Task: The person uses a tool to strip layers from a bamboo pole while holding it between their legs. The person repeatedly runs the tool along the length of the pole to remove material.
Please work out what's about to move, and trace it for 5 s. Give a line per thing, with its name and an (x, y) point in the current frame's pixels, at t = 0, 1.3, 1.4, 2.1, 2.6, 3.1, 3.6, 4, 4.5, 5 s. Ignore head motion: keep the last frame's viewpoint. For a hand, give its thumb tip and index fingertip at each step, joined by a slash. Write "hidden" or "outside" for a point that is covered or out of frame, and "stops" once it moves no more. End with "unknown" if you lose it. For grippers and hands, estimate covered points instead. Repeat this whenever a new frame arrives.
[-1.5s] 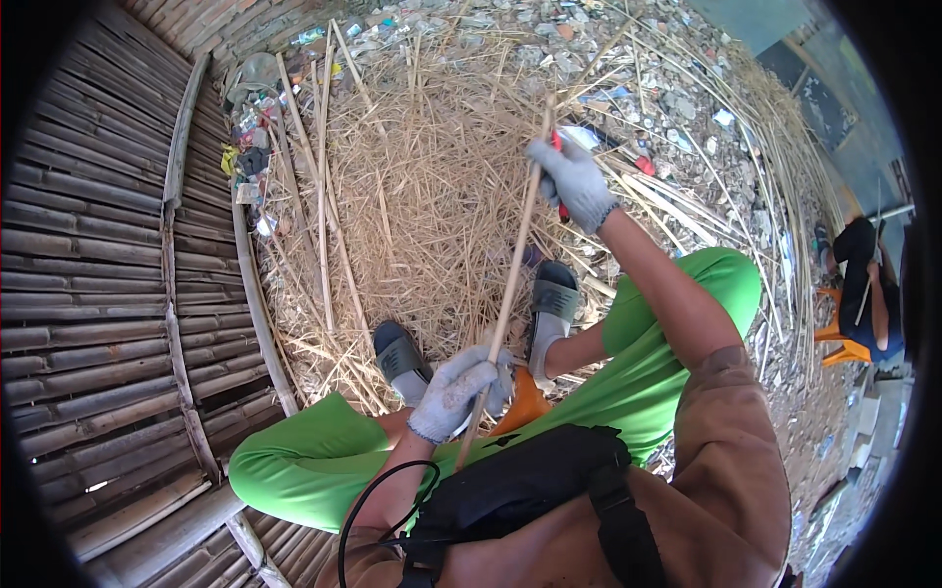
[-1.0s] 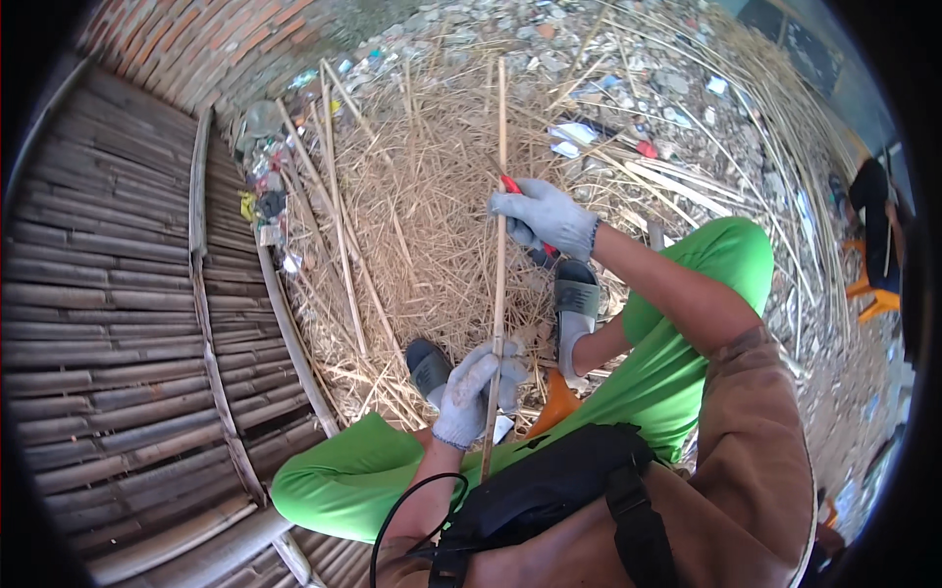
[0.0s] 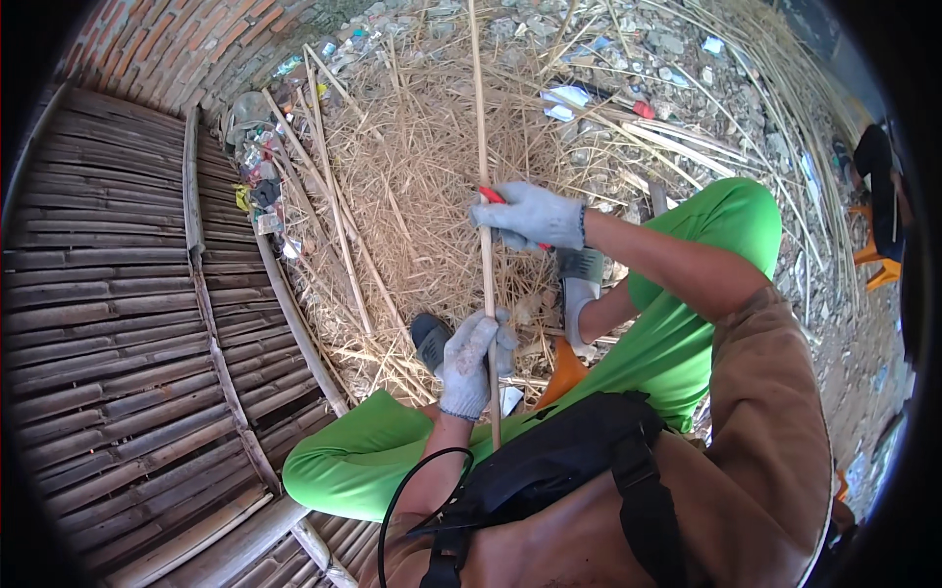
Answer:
long thin bamboo strip: (486, 235) (514, 139) (515, 139) (486, 159) (515, 179) (467, 217) (470, 215) (485, 181) (516, 134) (494, 188)
red-handled knife: (495, 197) (537, 103) (538, 100) (500, 198) (522, 137) (493, 244) (495, 246) (501, 197) (535, 114) (506, 190)
left hand: (487, 324)/(502, 313) (500, 328)/(517, 321) (500, 327)/(516, 321) (502, 325)/(500, 319) (523, 334)/(518, 316) (529, 329)/(525, 310) (522, 333)/(520, 312) (530, 333)/(529, 322) (507, 319)/(503, 306) (498, 322)/(515, 318)
right hand: (475, 216)/(486, 227) (506, 111)/(512, 127) (508, 107)/(514, 122) (477, 219)/(497, 222) (493, 162)/(510, 167) (473, 262)/(493, 255) (475, 263)/(501, 257) (475, 216)/(495, 215) (499, 124)/(514, 139) (477, 205)/(508, 223)

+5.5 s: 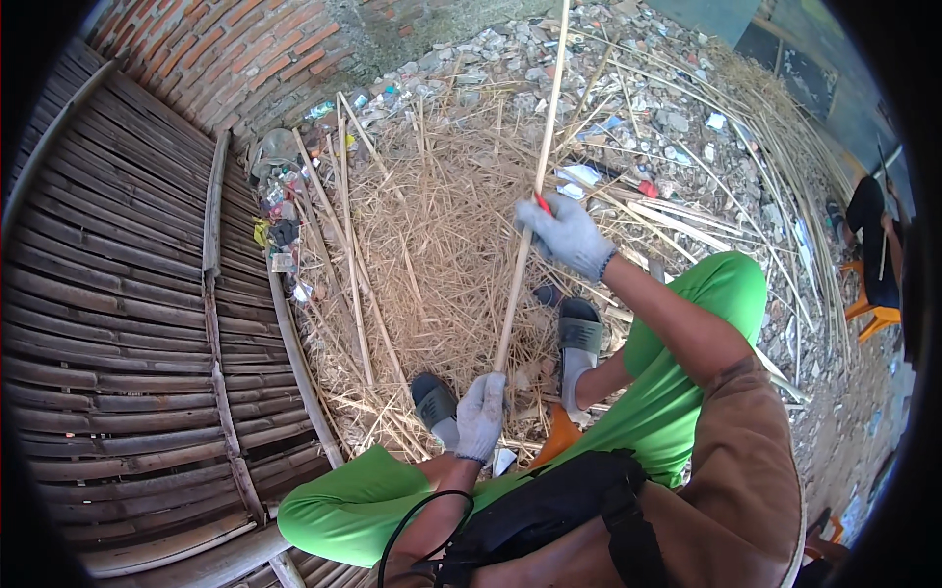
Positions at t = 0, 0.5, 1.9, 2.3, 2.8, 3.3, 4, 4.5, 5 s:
long thin bamboo strip: (530, 223) (551, 213) (506, 286) (501, 313) (476, 315) (478, 322) (478, 321) (481, 325) (471, 333)
red-handled knife: (545, 206) (573, 168) (519, 256) (511, 293) (500, 315) (493, 338) (493, 322) (501, 316) (499, 328)
left hand: (499, 378)/(506, 385) (501, 401)/(507, 407) (487, 388)/(520, 384) (494, 377)/(507, 367) (481, 372)/(494, 368) (486, 379)/(496, 374) (486, 367)/(496, 365) (489, 367)/(498, 366) (478, 371)/(490, 368)
right hand: (519, 205)/(526, 226) (550, 159)/(546, 188) (492, 266)/(510, 284) (489, 308)/(502, 315) (488, 324)/(513, 316) (483, 351)/(511, 340) (483, 338)/(512, 323) (491, 334)/(515, 319) (493, 340)/(518, 352)

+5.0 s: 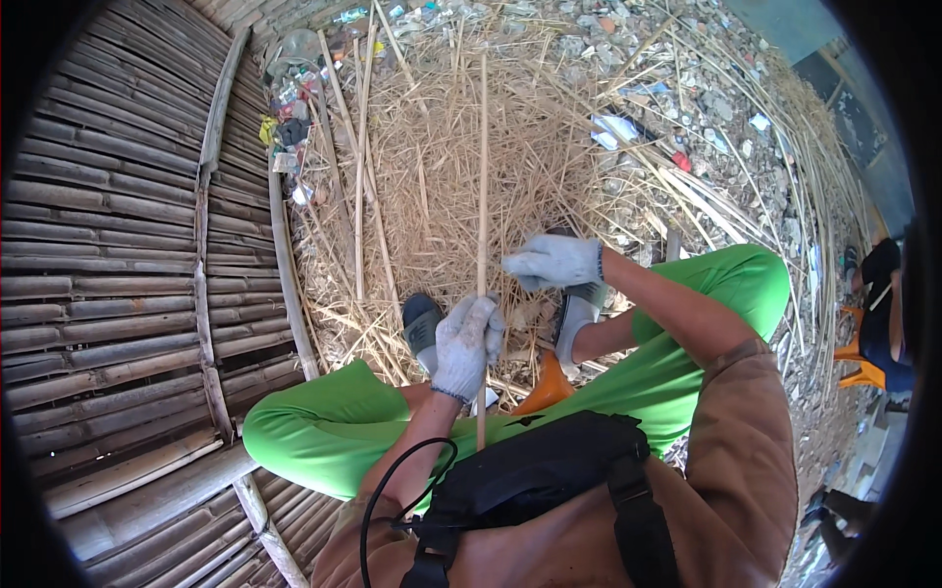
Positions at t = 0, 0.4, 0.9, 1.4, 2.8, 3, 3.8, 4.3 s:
long thin bamboo strip: (483, 257) (493, 251) (496, 248) (497, 240) (496, 240) (498, 250) (509, 257) (455, 259)
red-handled knife: (513, 258) (510, 267) (511, 263) (510, 259) (508, 258) (508, 260) (520, 248) (615, 138)
left hand: (484, 300)/(496, 299) (491, 305)/(500, 299) (494, 306)/(503, 297) (497, 305)/(505, 297) (496, 305)/(506, 297) (499, 305)/(508, 300) (510, 295)/(517, 293) (462, 296)/(473, 293)
right hand: (506, 269)/(526, 288) (512, 278)/(520, 268) (513, 269)/(523, 264) (511, 265)/(524, 260) (506, 264)/(522, 260) (512, 263)/(523, 259) (525, 254)/(530, 248) (602, 140)/(613, 151)

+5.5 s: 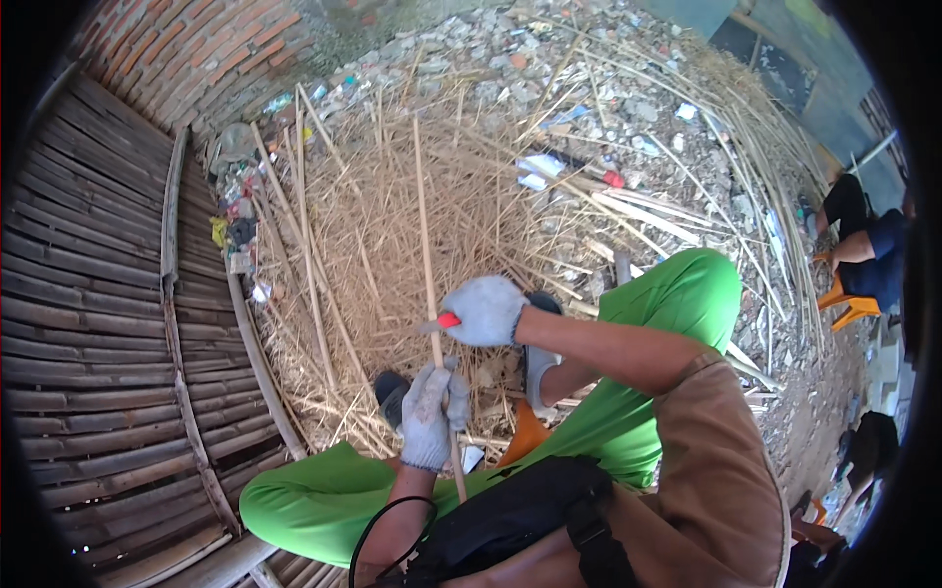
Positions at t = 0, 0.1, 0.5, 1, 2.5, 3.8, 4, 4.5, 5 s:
long thin bamboo strip: (431, 306) (434, 308) (427, 302) (447, 323) (449, 318) (370, 270) (419, 261) (428, 321) (451, 326)
red-handled knife: (447, 320) (448, 323) (441, 316) (458, 283) (456, 279) (457, 227) (457, 222) (457, 254) (464, 303)
left hand: (439, 370)/(452, 363) (444, 372)/(457, 369) (440, 362)/(455, 366) (457, 350)/(468, 361) (462, 348)/(455, 344) (259, 312)/(229, 266) (344, 355)/(352, 335) (432, 333)/(439, 323) (454, 346)/(463, 345)
right hand: (451, 329)/(465, 321) (452, 329)/(463, 321) (446, 325)/(458, 318) (464, 290)/(466, 283) (463, 287)/(464, 279) (459, 234)/(448, 214) (463, 228)/(441, 210) (446, 260)/(464, 253) (460, 308)/(472, 305)

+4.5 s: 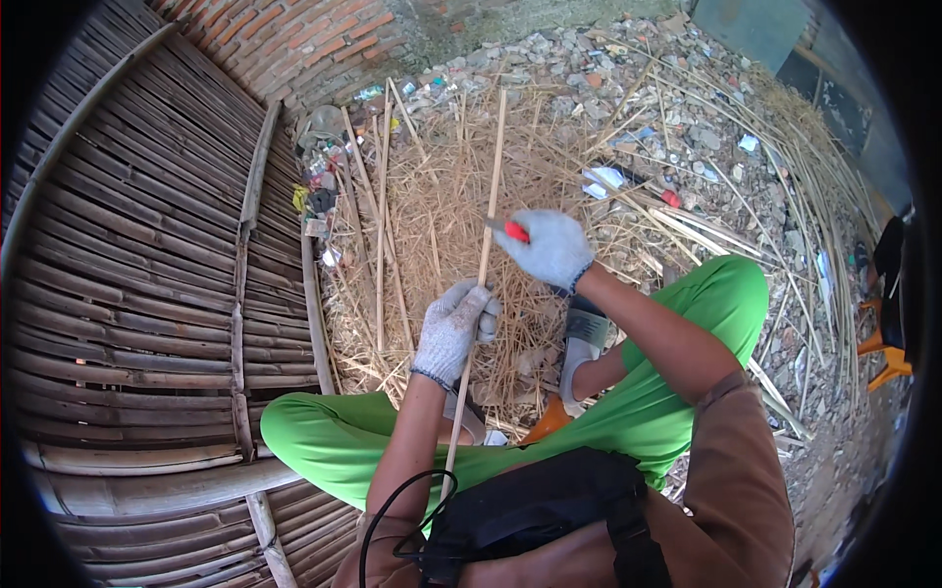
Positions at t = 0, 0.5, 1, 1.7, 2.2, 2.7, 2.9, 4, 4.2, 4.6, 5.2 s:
long thin bamboo strip: (481, 282) (502, 299) (499, 301) (505, 308) (495, 313) (476, 301) (484, 300) (492, 297) (516, 298) (492, 295) (503, 294)
red-handled knife: (515, 231) (517, 284) (519, 283) (523, 278) (527, 273) (517, 266) (511, 279) (511, 268) (568, 195) (513, 273) (516, 267)
left hand: (482, 291)/(491, 288) (501, 316)/(509, 319) (501, 315)/(509, 330) (506, 318)/(514, 323) (508, 323)/(514, 329) (477, 321)/(486, 319) (481, 322)/(493, 316) (491, 324)/(504, 326) (506, 337)/(518, 340) (489, 324)/(500, 326) (497, 333)/(509, 334)
right hand: (505, 233)/(522, 232) (513, 287)/(525, 288) (518, 286)/(525, 287) (531, 283)/(528, 278) (558, 253)/(562, 252) (514, 267)/(524, 271) (508, 281)/(517, 282) (519, 260)/(527, 264) (560, 202)/(566, 209) (513, 277)/(522, 277) (521, 275)/(529, 272)

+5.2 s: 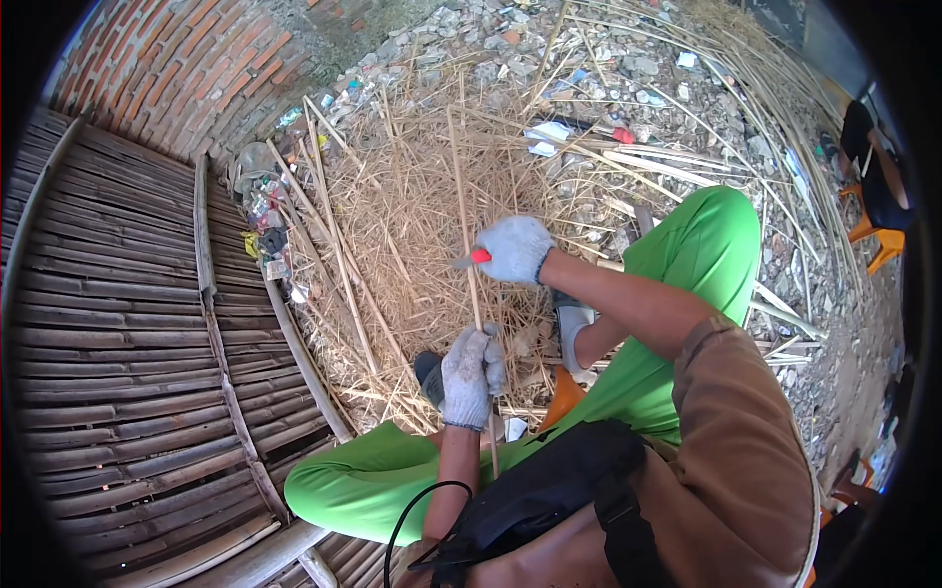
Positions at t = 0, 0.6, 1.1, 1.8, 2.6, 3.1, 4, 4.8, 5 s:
long thin bamboo strip: (474, 291) (463, 300) (458, 288) (468, 291) (482, 292) (477, 295) (483, 298) (469, 254) (479, 253)
red-handled knife: (480, 256) (473, 256) (483, 238) (484, 227) (494, 210) (489, 228) (507, 202) (480, 219) (495, 185)
left hand: (480, 334)/(492, 329) (473, 332)/(484, 329) (468, 332)/(478, 324) (473, 333)/(469, 322) outside (479, 323)/(477, 314) (473, 346)/(485, 338) (486, 313)/(486, 298) (483, 330)/(495, 317)
right hand: (487, 263)/(495, 256) (481, 251)/(491, 249) (482, 243)/(494, 242) (456, 235)/(460, 254) (471, 225)/(471, 244) (459, 242)/(469, 257) (502, 203)/(499, 194) (451, 234)/(465, 241) (463, 195)/(477, 211)

